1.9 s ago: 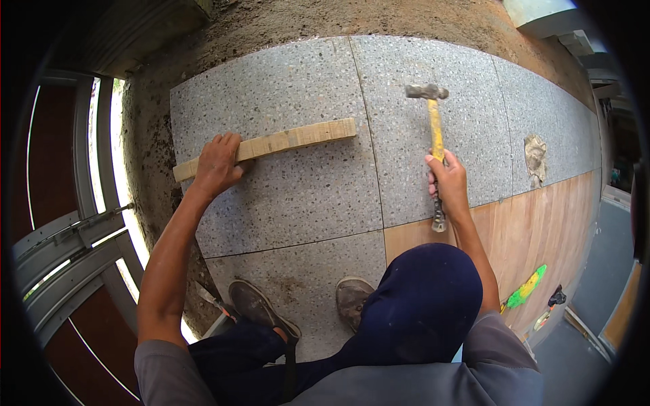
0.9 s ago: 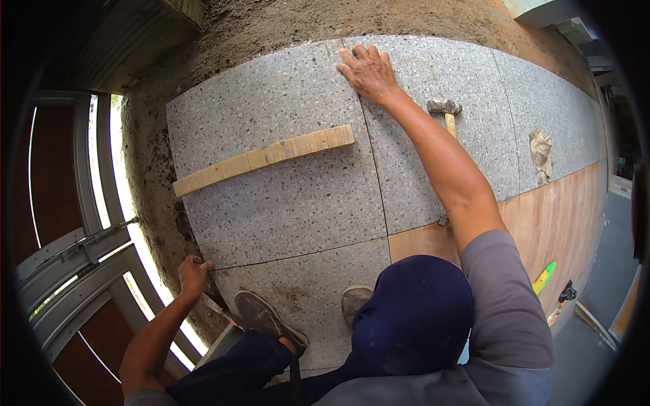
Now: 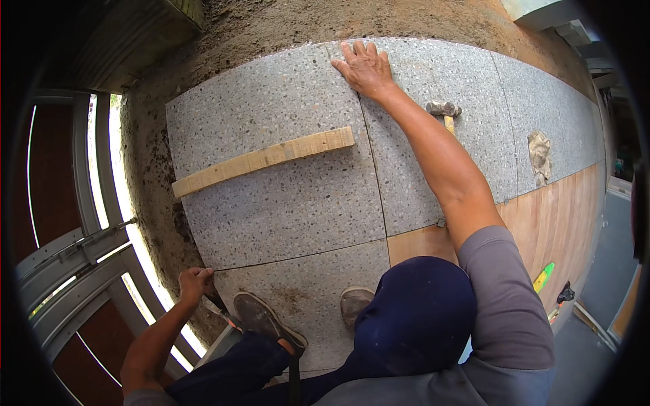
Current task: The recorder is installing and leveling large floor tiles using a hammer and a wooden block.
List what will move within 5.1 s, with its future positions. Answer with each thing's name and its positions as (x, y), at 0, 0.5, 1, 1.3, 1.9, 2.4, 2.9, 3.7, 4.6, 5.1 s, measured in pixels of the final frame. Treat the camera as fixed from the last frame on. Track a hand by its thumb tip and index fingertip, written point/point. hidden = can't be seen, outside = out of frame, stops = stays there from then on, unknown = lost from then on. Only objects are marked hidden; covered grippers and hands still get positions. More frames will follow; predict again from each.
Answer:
long wooden block: (262, 158) (262, 158) (262, 158) (262, 158) (262, 158) (262, 158) (259, 147) (379, 58) (409, 55) (409, 176)
left hand: (210, 269)/(209, 277) (205, 260)/(203, 266) (205, 261)/(204, 268) (208, 262)/(207, 271) (207, 265)/(208, 268) (210, 262)/(212, 265) (214, 262)/(215, 263) (208, 264)/(209, 264) (207, 269)/(206, 265) (204, 258)/(201, 256)
right hand: (335, 63)/(347, 46) (384, 201)/(395, 195) (386, 226)/(398, 218) (392, 227)/(403, 217) (391, 223)/(402, 212) (340, 187)/(359, 176) (279, 158)/(265, 121) (398, 66)/(403, 63) (426, 56)/(421, 50) (377, 135)/(390, 125)

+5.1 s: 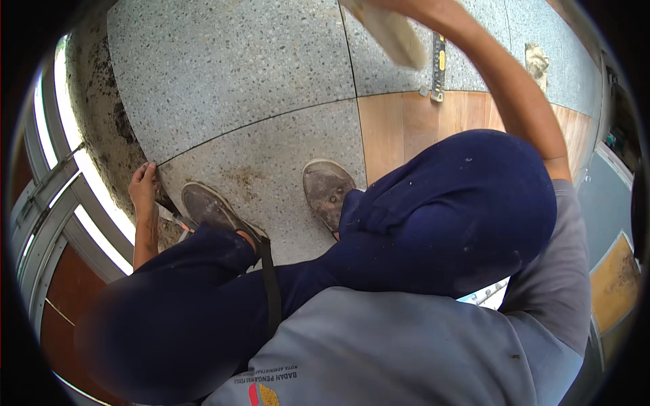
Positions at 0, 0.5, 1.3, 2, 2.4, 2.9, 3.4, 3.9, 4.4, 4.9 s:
long wooden block: (384, 28) (375, 76) (368, 98) (223, 53) (201, 168) (229, 208) (206, 192) (187, 78) (258, 9) outside
putty knife with orange and black handle: (177, 220) (177, 220) (177, 220) (177, 220) (177, 220) (166, 223) (183, 236) (170, 229) stops
left hand: (152, 164)/(150, 164) (153, 163)/(153, 166) (154, 163)/(155, 164) (137, 192)/(143, 196) (166, 204)/(164, 202) (186, 219)/(172, 215) (167, 200)/(159, 200) (149, 189)/(144, 189) (175, 177)/(158, 170) (143, 145)/(128, 139)
right hand: outside (393, 114)/(406, 100) (388, 143)/(397, 121) (221, 57)/(194, 59) (197, 182)/(191, 185) (236, 242)/(235, 238) (204, 216)/(204, 212) (169, 87)/(166, 89) (252, 9)/(254, 1) outside

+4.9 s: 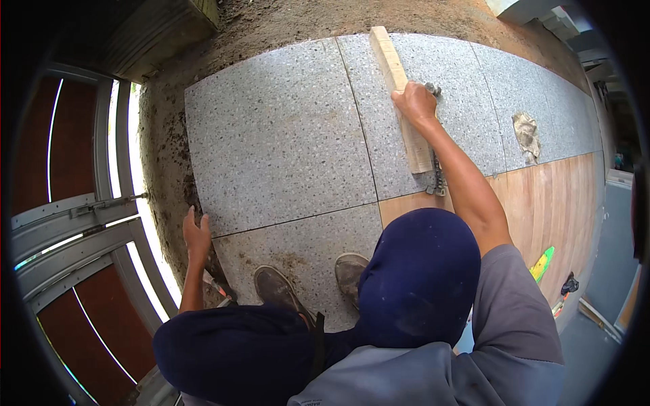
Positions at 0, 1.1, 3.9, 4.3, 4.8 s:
long wooden block: (403, 96) (455, 104) stops
left hand: (204, 217)/(191, 207) (196, 178)/(188, 172) (191, 150)/(186, 148) stops
right hand: (395, 93)/(406, 93) (463, 123)/(468, 130) (360, 133)/(369, 136) stops

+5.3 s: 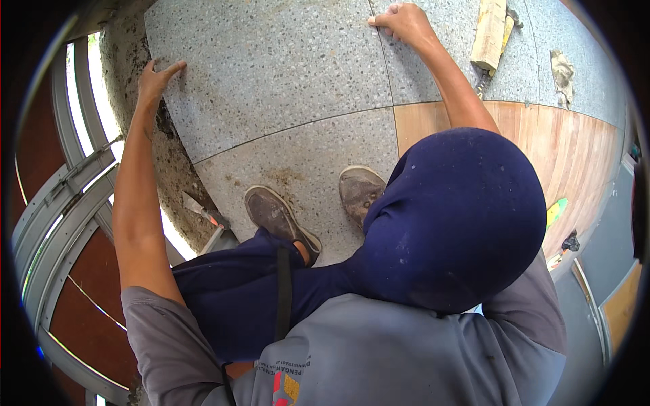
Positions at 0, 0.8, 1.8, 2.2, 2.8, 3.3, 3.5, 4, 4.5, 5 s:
yellow-handled hammer: (501, 53) (501, 53) (501, 53) (501, 53) (501, 53) (501, 53) (501, 53) (501, 53) (497, 50) (523, 59)
left hand: (183, 61)/(156, 60) (244, 73)/(221, 26) (238, 78)/(216, 30) unknown
right hand: (380, 21)/(388, 24) (368, 22)/(386, 27) (376, 26)/(383, 24) (387, 35)/(392, 33) (407, 75)/(405, 74) (392, 80)/(395, 77) (397, 82)/(399, 76) (365, 74)/(367, 59) (500, 29)/(503, 37) (506, 32)/(509, 42)

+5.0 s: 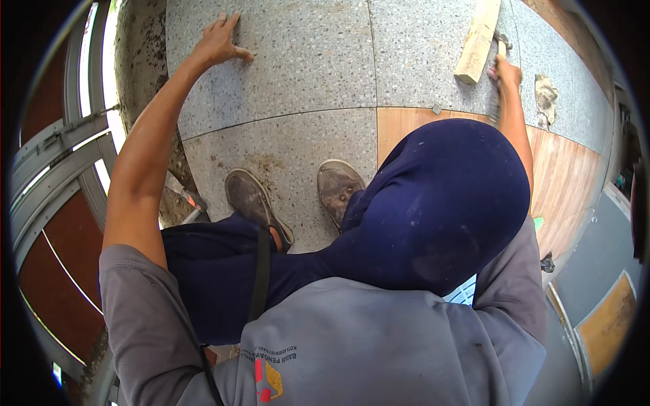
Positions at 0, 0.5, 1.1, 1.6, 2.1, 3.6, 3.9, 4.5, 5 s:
yellow-handled hammer: (501, 73) (539, 60) (243, 6) (206, 56) (219, 48) outside outside outside outside
right hand: (487, 49)/(489, 59) (573, 40)/(571, 41) (248, 7)/(256, 3) (222, 16)/(227, 13) (243, 5)/(240, 3) outside outside outside outside

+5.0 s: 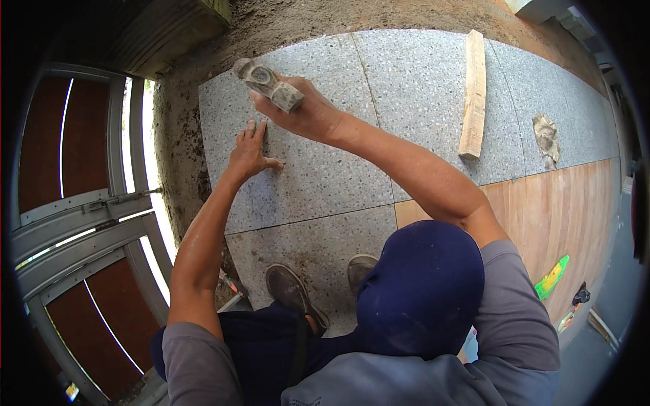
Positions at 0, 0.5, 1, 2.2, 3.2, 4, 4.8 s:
yellow-handled hammer: (266, 96) (300, 78) hidden hidden hidden hidden (278, 110)
left hand: (277, 170)/(263, 121) (278, 170)/(263, 122) (272, 157)/(255, 113) (282, 162)/(265, 121) unknown
right hand: (256, 103)/(260, 93) (280, 85)/(291, 88) (300, 55)/(305, 68) (269, 117)/(257, 110) (269, 122)/(270, 119) (286, 111)/(268, 108) (263, 122)/(265, 117)

